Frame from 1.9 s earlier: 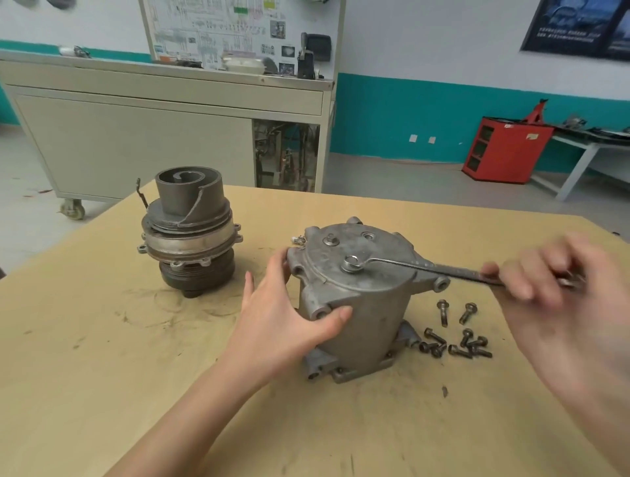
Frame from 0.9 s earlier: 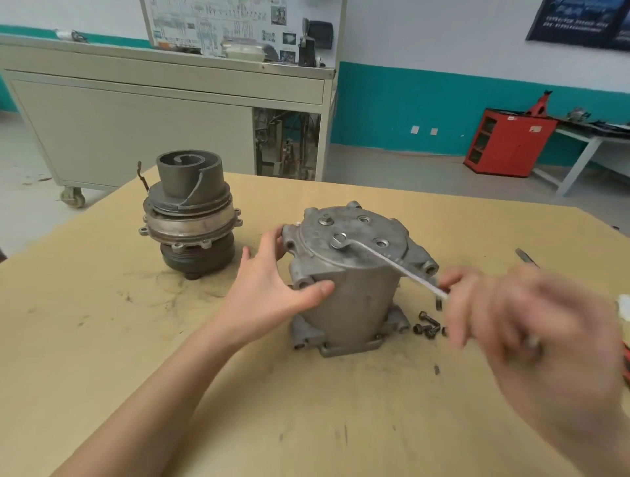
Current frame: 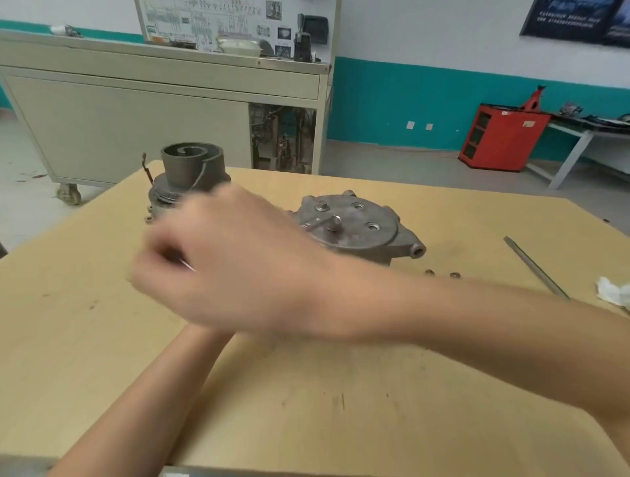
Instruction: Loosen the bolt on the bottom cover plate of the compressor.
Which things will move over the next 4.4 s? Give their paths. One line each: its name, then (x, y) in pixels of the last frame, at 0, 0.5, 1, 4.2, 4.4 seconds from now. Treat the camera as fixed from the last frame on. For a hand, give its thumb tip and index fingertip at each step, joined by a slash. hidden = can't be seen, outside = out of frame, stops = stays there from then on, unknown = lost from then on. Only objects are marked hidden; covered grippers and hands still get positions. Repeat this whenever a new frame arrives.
silver offset ring wrench: (303, 228) (366, 183) (319, 218) (433, 206) (366, 181)
gray metal compressor housing: (349, 241) (343, 264) (348, 234) (345, 263) (346, 263)
left hand: (329, 260)/(311, 220) (329, 261)/(294, 206) (321, 256)/(312, 226) (331, 263)/(297, 207) (331, 264)/(293, 206)
right hand: (148, 229)/(191, 258) (385, 131)/(383, 142) (127, 194)/(180, 222) (488, 133)/(514, 183) (380, 118)/(388, 128)

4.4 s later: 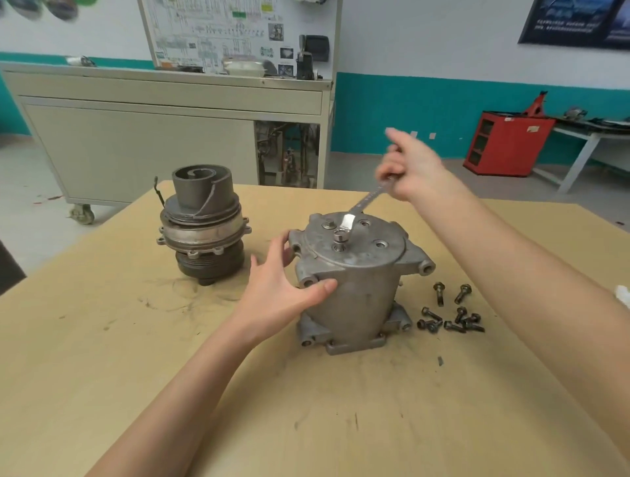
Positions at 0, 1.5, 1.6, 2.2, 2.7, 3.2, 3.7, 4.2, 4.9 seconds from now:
silver offset ring wrench: (372, 197) (384, 238) (411, 224) (423, 216) (429, 213) (297, 192) (329, 173) (342, 214) (551, 316)
gray metal compressor housing: (354, 280) (350, 281) (350, 280) (349, 294) (354, 286) (352, 285) (352, 285) (350, 289) (343, 286)
long hex flange bolt: (340, 241) (339, 241) (338, 238) (340, 242) (342, 244) (341, 245) (338, 247) (404, 270) (474, 295)
left hand: (340, 282)/(301, 225) (336, 281)/(314, 232) (336, 281)/(308, 229) (331, 281)/(305, 237) (336, 289)/(308, 228) (338, 286)/(306, 227) (336, 283)/(301, 226) (337, 283)/(307, 228) (351, 287)/(282, 232)
right hand: (384, 135)/(391, 145) (375, 208)/(392, 233) (466, 158)/(463, 183) (166, 160)/(175, 176) (496, 131)/(502, 154) (239, 148)/(241, 163) (241, 152)/(258, 164) (319, 246)/(350, 237) (479, 282)/(494, 298)

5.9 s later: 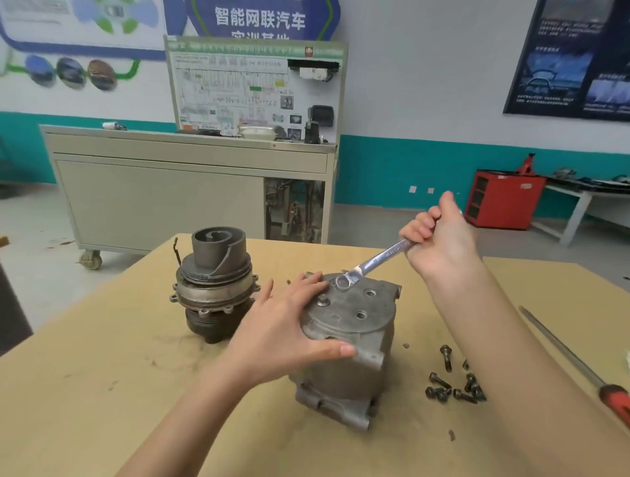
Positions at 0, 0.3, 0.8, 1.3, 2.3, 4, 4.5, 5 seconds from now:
silver offset ring wrench: (394, 251) (380, 274) (388, 277) (377, 276) (413, 328) hidden (369, 259) (399, 339)
gray metal compressor housing: (349, 344) (363, 347) (360, 347) (359, 335) (366, 333) hidden (365, 339) (364, 339)
long hex flange bolt: (323, 300) (338, 310) (340, 309) (351, 303) (361, 300) hidden (358, 303) (362, 308)
left hand: (360, 352)/(334, 272) (383, 355)/(321, 266) (377, 353)/(314, 269) (369, 325)/(311, 256) (358, 319)/(328, 273) unknown
right hand: (442, 192)/(435, 214) (418, 233)/(417, 244) (419, 238)/(417, 250) (400, 243)/(402, 244) (452, 339)/(459, 381) unknown

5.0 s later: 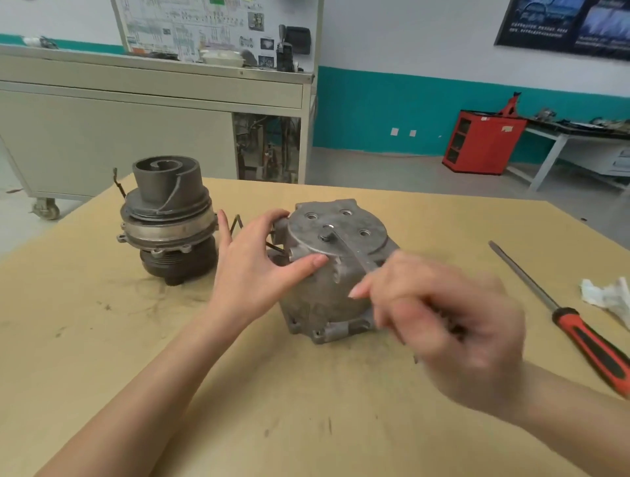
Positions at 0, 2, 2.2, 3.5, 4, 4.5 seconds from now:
silver offset ring wrench: (365, 263) (412, 219) (356, 194) hidden (387, 201) (202, 238)
gray metal compressor housing: (333, 272) (335, 270) (333, 271) hidden (331, 269) (353, 245)
right hand: (350, 298)/(350, 326) (490, 176)/(473, 177) (361, 153)/(363, 154) unknown

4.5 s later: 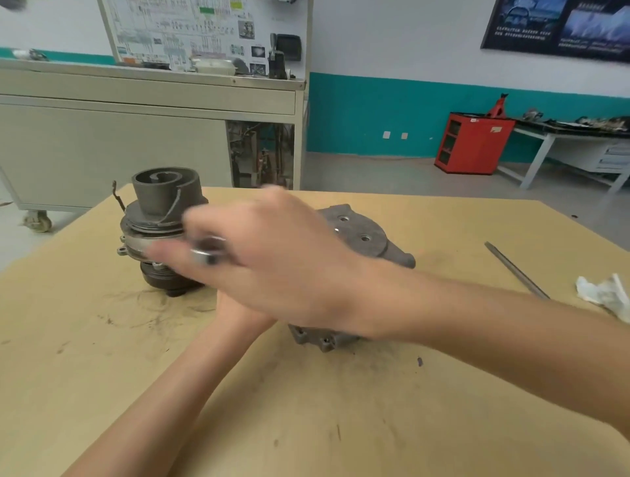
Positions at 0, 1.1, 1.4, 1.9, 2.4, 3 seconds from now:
silver offset ring wrench: (212, 251) (447, 249) (438, 207) (482, 246) (483, 239) (386, 286)
gray metal compressor housing: (354, 251) (335, 278) (336, 277) (338, 277) (332, 275) (304, 274)
long hex flange bolt: hidden (377, 252) (441, 303) (441, 303) (441, 303) hidden
left hand: (333, 250)/(287, 247) (331, 258)/(291, 220) (335, 259)/(292, 219) (332, 258)/(290, 219) (321, 258)/(287, 217) (279, 253)/(269, 214)
right hand: (153, 231)/(224, 254) (476, 189)/(510, 253) (479, 119)/(468, 177) (522, 171)/(509, 212) (527, 168)/(491, 208) (361, 309)/(388, 310)

